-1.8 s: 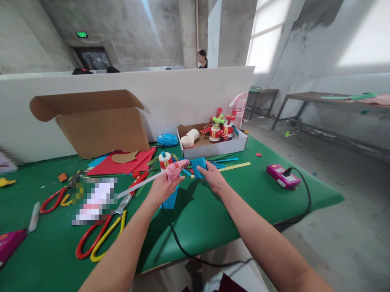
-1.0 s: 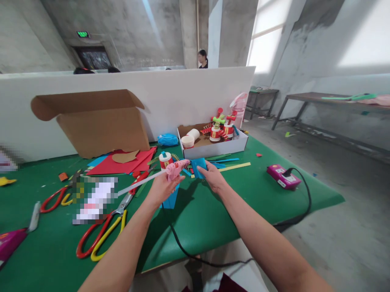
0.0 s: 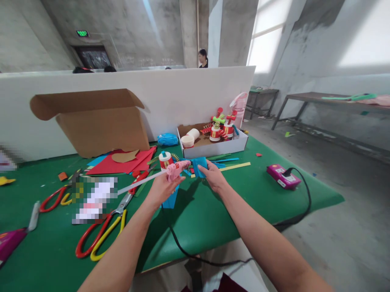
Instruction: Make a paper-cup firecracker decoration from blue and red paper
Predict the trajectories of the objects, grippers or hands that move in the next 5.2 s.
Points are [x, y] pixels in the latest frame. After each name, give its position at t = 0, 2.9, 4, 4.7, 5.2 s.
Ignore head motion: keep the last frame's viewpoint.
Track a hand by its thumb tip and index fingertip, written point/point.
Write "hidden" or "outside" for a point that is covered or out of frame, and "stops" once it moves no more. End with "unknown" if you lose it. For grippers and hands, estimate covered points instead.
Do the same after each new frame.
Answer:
pink hot glue gun: [175, 169] hidden [177, 171] [180, 173] [181, 174]

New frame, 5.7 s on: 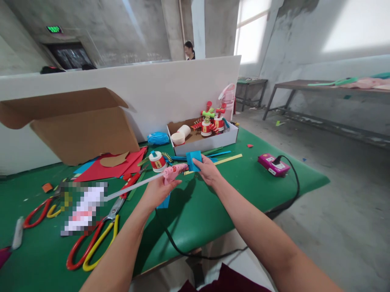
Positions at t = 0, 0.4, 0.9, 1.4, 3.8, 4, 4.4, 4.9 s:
pink hot glue gun: [172, 172] [173, 174] [174, 173] [175, 174] [218, 176] stops
curled blue paper piece: [194, 161] [195, 160] [196, 160] [196, 160] [160, 147] [152, 172] [183, 182] [153, 181]
left hand: [182, 179]/[183, 168] [183, 179]/[184, 168] [184, 180]/[186, 169] [184, 182]/[186, 168] [184, 176]/[187, 169] [149, 164]/[153, 162] [148, 165]/[154, 163] [142, 163]/[147, 158]
right hand: [190, 159]/[191, 156] [190, 158]/[192, 156] [191, 157]/[193, 155] [192, 157]/[193, 155] [150, 141]/[153, 139] [146, 166]/[149, 164] [179, 179]/[180, 176] [148, 177]/[152, 174]

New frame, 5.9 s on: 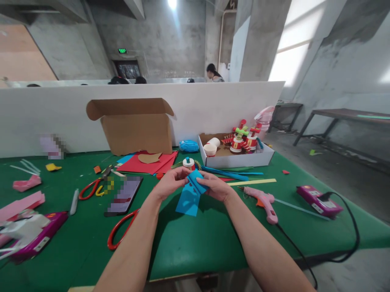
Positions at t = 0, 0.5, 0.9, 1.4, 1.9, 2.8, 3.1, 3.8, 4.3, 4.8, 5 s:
curled blue paper piece: [196, 181] [192, 168] [194, 168] [196, 169] [197, 170] [195, 166] stops
left hand: [192, 180]/[193, 175] [186, 171]/[183, 173] [187, 170]/[185, 173] [192, 170]/[188, 172] [195, 173]/[193, 172] [193, 171]/[192, 170] [194, 173]/[191, 175] [194, 172]/[192, 173] [194, 172]/[190, 177] [193, 170]/[189, 176] [192, 170]/[187, 176]
right hand: [196, 179]/[190, 175] [206, 164]/[204, 169] [205, 163]/[202, 170] [197, 171]/[198, 174] [198, 169]/[201, 173] [198, 170]/[197, 167] [197, 171]/[196, 168] [198, 169]/[197, 169] [196, 171]/[198, 170] [195, 171]/[196, 170] [197, 168]/[197, 170]

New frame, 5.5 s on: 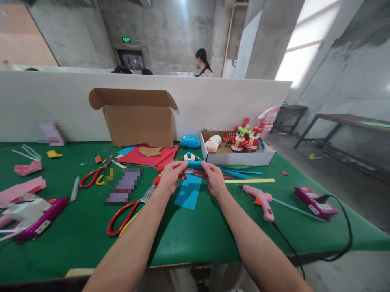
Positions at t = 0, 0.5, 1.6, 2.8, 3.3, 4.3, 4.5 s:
curled blue paper piece: [194, 165] [197, 164] [201, 166] [194, 171] [194, 175] [187, 171] [184, 164]
left hand: [191, 162]/[188, 167] [197, 166]/[193, 168] [195, 170]/[191, 167] [189, 174]/[189, 173] [187, 177]/[191, 177] [183, 174]/[183, 173] [186, 168]/[185, 169]
right hand: [203, 160]/[199, 165] [196, 166]/[197, 168] [202, 164]/[204, 156] [202, 170]/[199, 169] [202, 178]/[198, 177] [202, 169]/[202, 171] [201, 167]/[200, 161]

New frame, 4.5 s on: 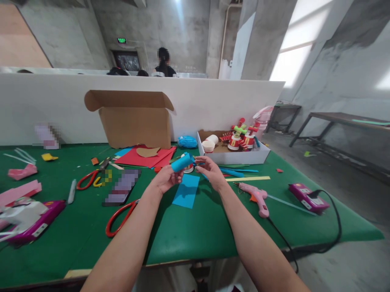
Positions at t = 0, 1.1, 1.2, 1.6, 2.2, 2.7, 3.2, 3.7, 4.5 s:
curled blue paper piece: [182, 163] [189, 163] [188, 164] [189, 164] [191, 161] [192, 162] [191, 161] [189, 160] [194, 161]
right hand: [198, 166]/[198, 160] [194, 167]/[196, 168] [193, 168]/[196, 170] [193, 168]/[195, 167] [192, 168]/[192, 166] [192, 167]/[193, 166] [194, 166]/[193, 165] [196, 167]/[199, 166] [194, 166]/[194, 165]

